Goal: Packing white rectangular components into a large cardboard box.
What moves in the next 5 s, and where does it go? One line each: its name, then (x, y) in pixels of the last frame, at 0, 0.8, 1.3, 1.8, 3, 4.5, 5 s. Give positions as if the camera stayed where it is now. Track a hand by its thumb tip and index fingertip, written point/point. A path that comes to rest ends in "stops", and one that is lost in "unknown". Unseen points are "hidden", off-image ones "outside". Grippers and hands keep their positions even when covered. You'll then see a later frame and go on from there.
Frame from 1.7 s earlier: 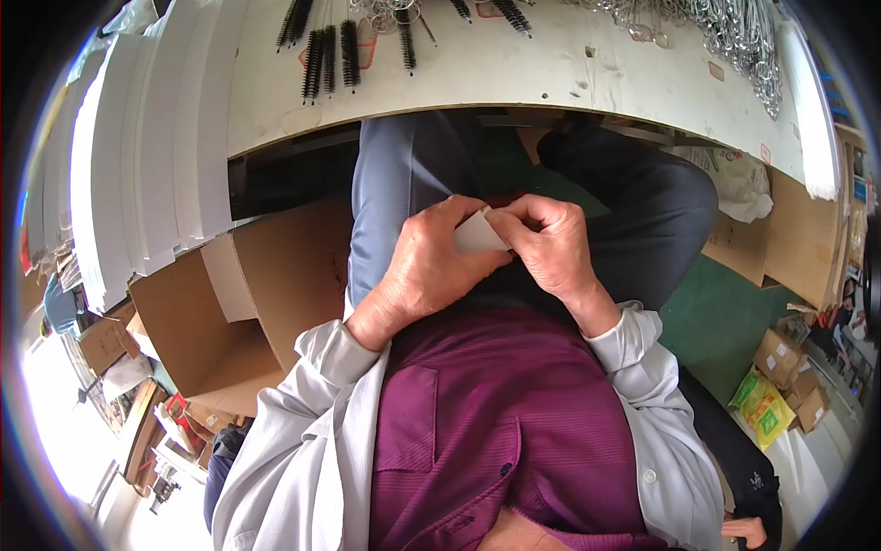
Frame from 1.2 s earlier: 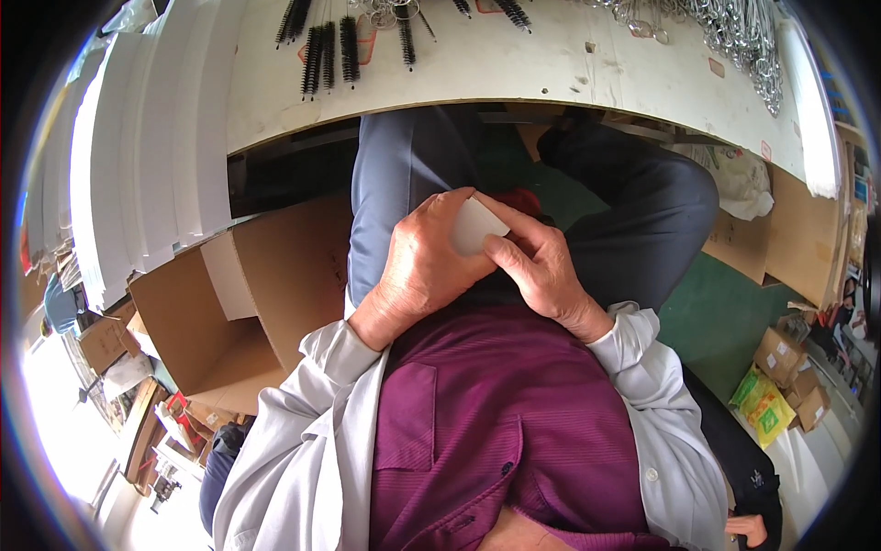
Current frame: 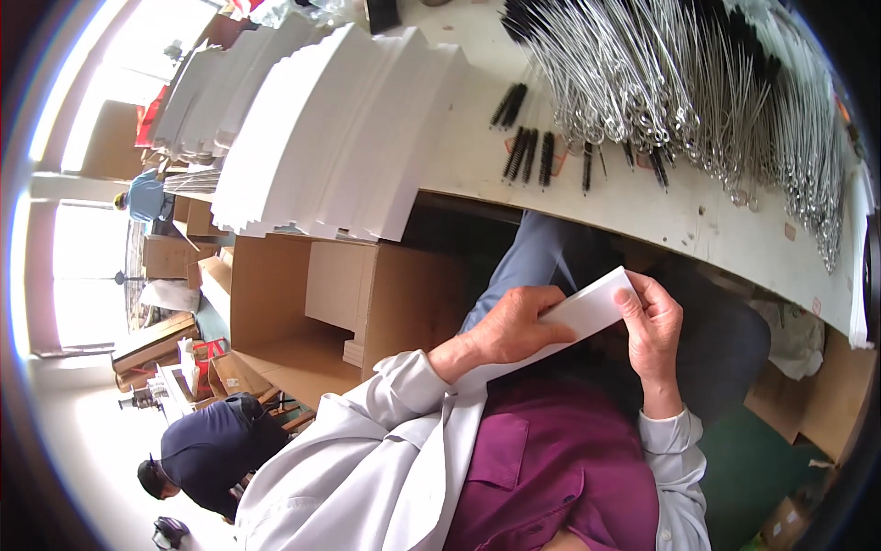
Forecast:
long narrow white box: (553, 328) (325, 114) (318, 119) stops
left hand: (572, 337)/(563, 319) (332, 131)/(318, 127) (291, 158)/(281, 132) (419, 183)/(412, 156) (484, 128)/(468, 114) (478, 127)/(464, 113) (470, 127)/(455, 114)
right hand: (620, 291)/(617, 272) (656, 199)/(657, 193) (650, 201)/(650, 197) (650, 197)/(652, 199) (642, 199)/(649, 201) outside unknown

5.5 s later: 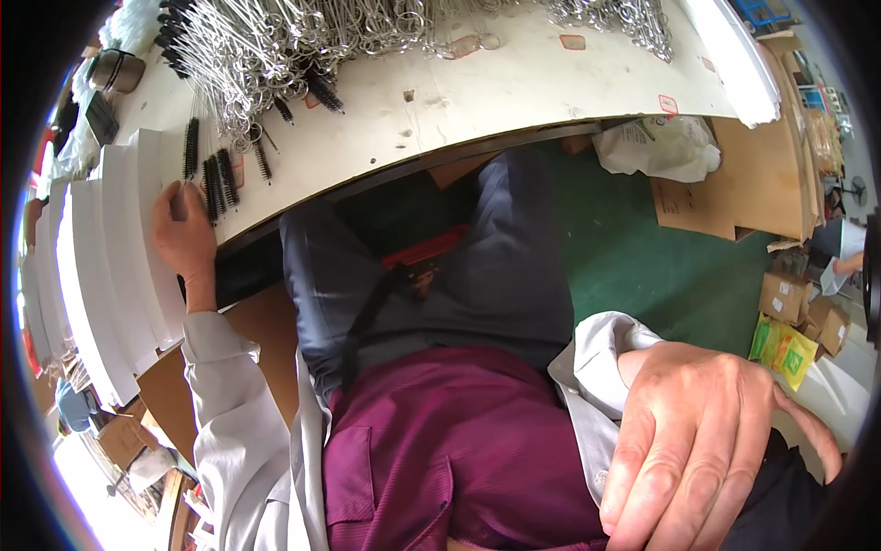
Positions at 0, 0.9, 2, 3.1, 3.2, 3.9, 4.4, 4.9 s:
left hand: (186, 186)/(176, 183) (188, 194)/(178, 190) (220, 193)/(200, 182) (227, 191)/(211, 181) (228, 191)/(212, 182) (234, 184)/(222, 179) (242, 180)/(226, 179) (273, 234)/(258, 226)
right hand: outside (426, 108)/(429, 88) (470, 106)/(480, 105) (470, 113)/(482, 106) (470, 114)/(483, 108) (469, 104)/(492, 103) (470, 99)/(497, 99) (444, 100)/(476, 98)

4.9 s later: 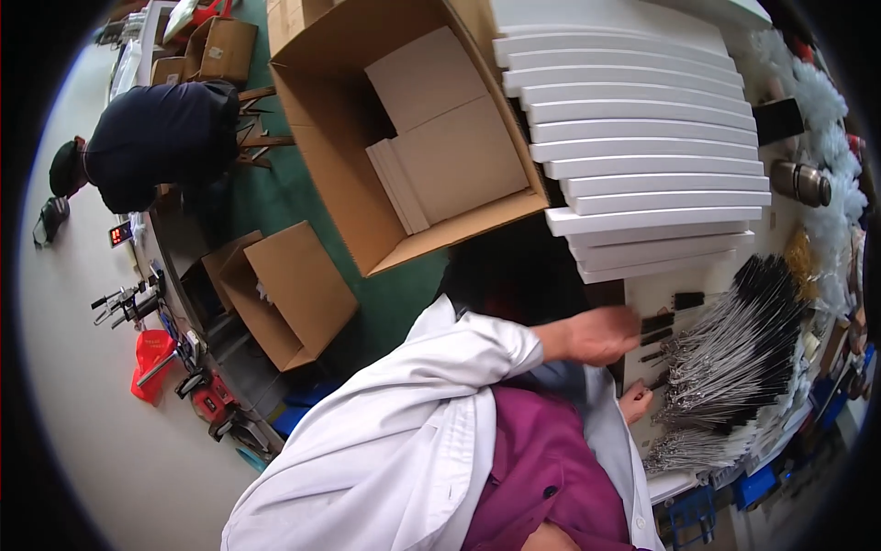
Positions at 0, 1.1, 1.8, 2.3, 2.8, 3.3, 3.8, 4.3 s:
left hand: (616, 352)/(624, 341) (540, 11)/(518, 23) (525, 24)/(527, 1) (568, 39)/(543, 29) (574, 64)/(543, 43) (575, 82)/(537, 63) (588, 117)/(559, 70) (603, 136)/(572, 69)
right hand: (640, 379)/(636, 390) (621, 409)/(613, 421) (651, 300)/(639, 293) (668, 224)/(665, 214) (667, 203)/(687, 200) (672, 204)/(678, 210) (676, 206)/(688, 215) (681, 203)/(685, 216)

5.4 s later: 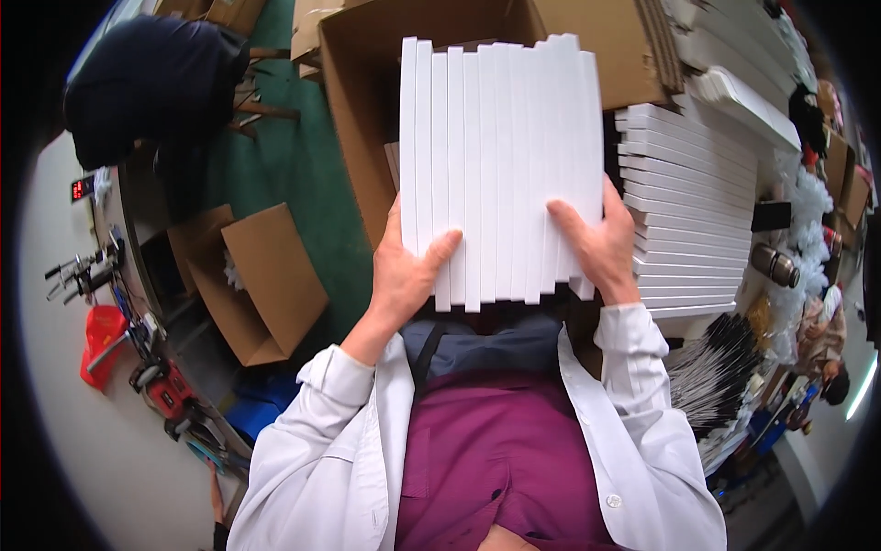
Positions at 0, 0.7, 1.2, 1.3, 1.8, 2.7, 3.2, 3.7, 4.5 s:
wide bunch of long white boxes: (498, 168) (464, 167) (467, 166) (459, 170) (461, 177) (463, 174) (468, 175) stops
left hand: (460, 232)/(414, 189) (446, 196)/(425, 192) (457, 199)/(435, 194) (454, 202)/(432, 197) (452, 209)/(430, 199) (419, 137)/(405, 137) (439, 141)/(424, 148) (458, 139)/(445, 139) (490, 139)/(481, 128)
right hand: (551, 204)/(575, 176) (492, 168)/(509, 158) (496, 171)/(512, 161) (492, 174)/(506, 161) (492, 187)/(502, 172) (492, 188)/(509, 172) (494, 188)/(510, 174) (493, 189)/(512, 176) (489, 198)/(507, 184)

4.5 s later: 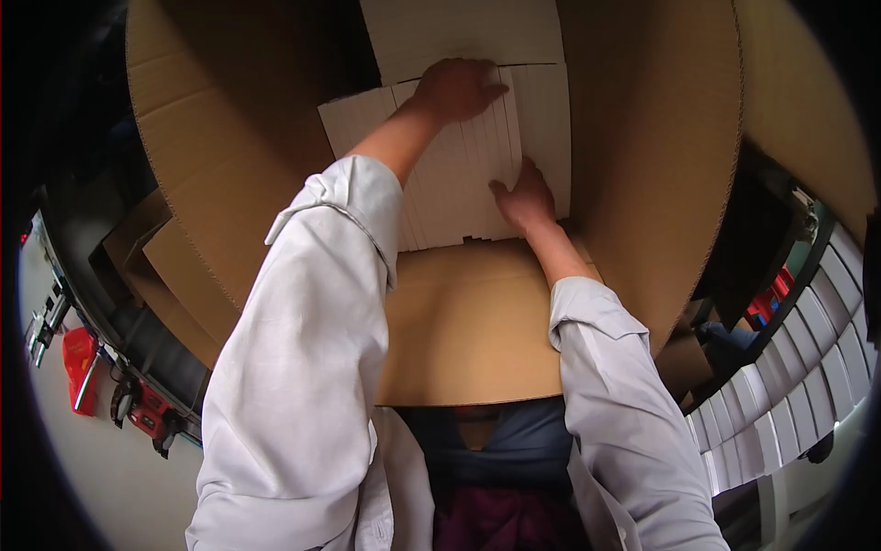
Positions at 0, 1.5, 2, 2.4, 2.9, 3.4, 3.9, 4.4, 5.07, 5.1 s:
wide bunch of long white boxes: (465, 154) (464, 164) (445, 164) stops
left hand: (507, 87)/(491, 66) (512, 91)/(507, 61) (495, 77)/(477, 41) (447, 105)/(425, 65) (510, 351)/(506, 293) (674, 473)/(668, 407) (738, 427)/(685, 373) (704, 439)/(681, 422) (654, 474)/(709, 435) (649, 478)/(710, 442)
right hand: (496, 180)/(526, 157) (489, 182)/(518, 178) (497, 187)/(528, 178) (483, 188)/(506, 184) (423, 415)/(440, 391) (610, 489)/(607, 473) (704, 471)/(682, 449) (706, 469)/(680, 456) (708, 468)/(692, 442) (709, 469)/(693, 442)

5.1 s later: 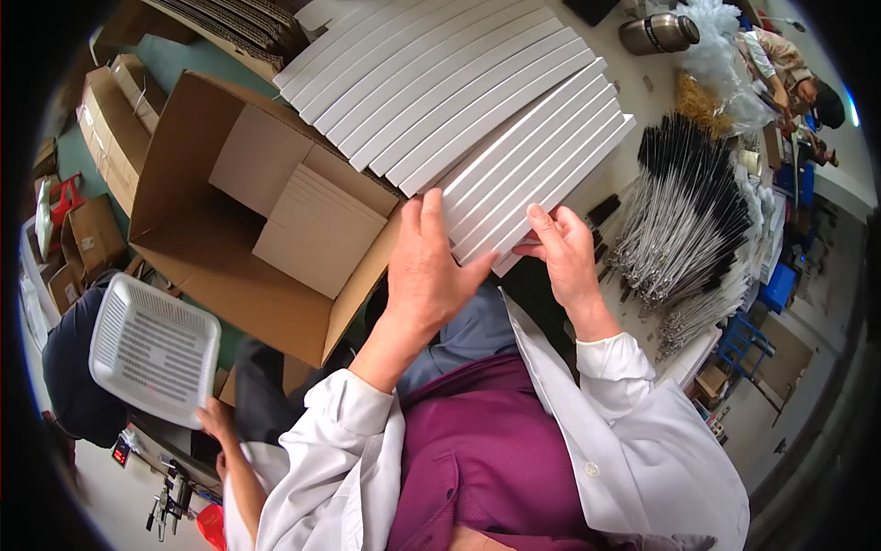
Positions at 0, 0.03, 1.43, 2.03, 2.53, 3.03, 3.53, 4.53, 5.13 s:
small bunch of long white boxes: (534, 168) (537, 167) (578, 174) (467, 113) (280, 218) (322, 169) (344, 165) (355, 161) (353, 155)
left hand: (481, 249)/(435, 190) (485, 256)/(441, 191) (559, 255)/(518, 195) (472, 294)/(359, 235) (324, 249)/(301, 247) (346, 190)/(342, 192) (361, 186)/(355, 186) (376, 190)/(373, 202) (382, 193)/(379, 194)
right hand: (538, 203)/(526, 206) (539, 203)/(527, 206) (585, 198)/(560, 194) (456, 231)/(473, 181) (295, 232)/(323, 191) (325, 183)/(348, 144) (345, 164)/(368, 148) (362, 172)/(377, 154) (366, 173)/(370, 151)

